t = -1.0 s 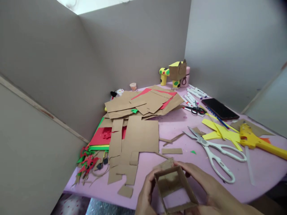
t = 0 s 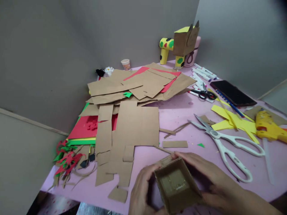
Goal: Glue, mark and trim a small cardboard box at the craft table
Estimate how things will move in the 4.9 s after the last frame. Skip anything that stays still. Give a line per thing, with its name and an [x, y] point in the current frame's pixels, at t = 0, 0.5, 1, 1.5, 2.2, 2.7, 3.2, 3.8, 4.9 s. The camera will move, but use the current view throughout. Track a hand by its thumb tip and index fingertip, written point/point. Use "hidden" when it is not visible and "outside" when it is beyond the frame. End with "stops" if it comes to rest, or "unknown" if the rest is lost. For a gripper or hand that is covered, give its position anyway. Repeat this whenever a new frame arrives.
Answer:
small brown cardboard box: [177, 186] [177, 182] [176, 181] [176, 180] [175, 180] [177, 181] stops
left hand: [174, 205]/[158, 168] [169, 202]/[157, 166] [169, 202]/[156, 165] [169, 196]/[157, 163] [170, 197]/[157, 164] [172, 199]/[159, 163] [171, 197]/[161, 163] [170, 195]/[160, 164] [167, 191]/[161, 164]

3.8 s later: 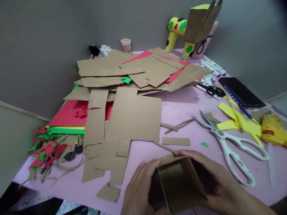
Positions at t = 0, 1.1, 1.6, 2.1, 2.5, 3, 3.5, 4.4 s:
small brown cardboard box: [181, 185] [179, 185] [172, 179] [164, 173] [166, 171] [171, 171] [194, 198] [211, 200]
right hand: [185, 197]/[180, 156] [184, 199]/[180, 157] [184, 196]/[175, 154] [185, 200]/[173, 151] [186, 211]/[174, 150] [189, 211]/[176, 152] [235, 181]/[190, 143] [245, 163]/[200, 138]

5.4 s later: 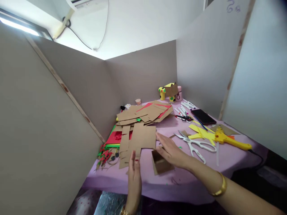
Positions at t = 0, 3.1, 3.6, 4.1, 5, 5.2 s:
right hand: [155, 150]/[154, 137] [177, 162]/[176, 156] [176, 162]/[175, 159] [172, 157]/[169, 144] [165, 162]/[165, 145] [163, 162]/[165, 145]

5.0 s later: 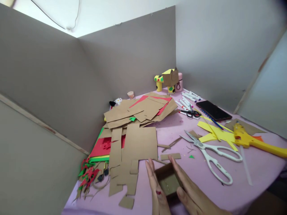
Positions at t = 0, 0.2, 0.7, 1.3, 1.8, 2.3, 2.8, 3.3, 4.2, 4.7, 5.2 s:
small brown cardboard box: [168, 182] [168, 182] [171, 185] [169, 184] [171, 186] [171, 185] [171, 186] [174, 188] [176, 187] [180, 194] [182, 179]
left hand: [153, 188]/[143, 163] [151, 186]/[143, 162] [153, 188]/[144, 163] [150, 182]/[145, 165] [150, 177]/[150, 161] [153, 179]/[149, 163] [152, 180]/[150, 162] [152, 182]/[152, 160] [163, 185]/[161, 170] [164, 211]/[164, 201] [162, 200]/[163, 193]
right hand: [177, 191]/[173, 160] [175, 190]/[173, 159] [181, 191]/[176, 161] [173, 196]/[176, 161] [173, 194]/[177, 161] [181, 193]/[176, 164] [181, 195]/[177, 164] [188, 197]/[179, 163] [189, 187]/[180, 171] outside/[212, 213] [193, 206]/[197, 170]

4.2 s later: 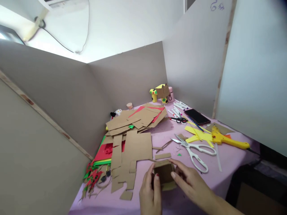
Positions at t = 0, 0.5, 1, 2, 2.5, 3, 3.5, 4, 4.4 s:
small brown cardboard box: [165, 176] [166, 177] [170, 170] [171, 170] [170, 168] [162, 176] [169, 179] [170, 183] [170, 185]
left hand: [155, 174]/[154, 165] [154, 189]/[153, 181] [154, 186]/[154, 180] [194, 191]/[178, 158] [163, 181]/[150, 162] [150, 171]/[153, 165] [157, 172]/[160, 165] [161, 187]/[161, 165] [160, 187]/[163, 169]
right hand: [172, 172]/[166, 162] [184, 195]/[181, 179] [175, 184]/[180, 162] [180, 189]/[169, 161] [177, 162]/[169, 174] [180, 180]/[185, 207] [176, 177]/[172, 162] [182, 181]/[170, 162] [178, 179]/[169, 165]

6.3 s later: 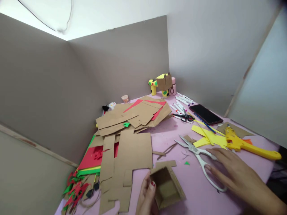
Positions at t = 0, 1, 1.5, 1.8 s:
left hand: [151, 181]/[152, 169] [144, 182]/[146, 166] unknown
right hand: [206, 167]/[202, 155] [178, 176]/[168, 159] [192, 172]/[185, 159] [208, 164]/[201, 152]

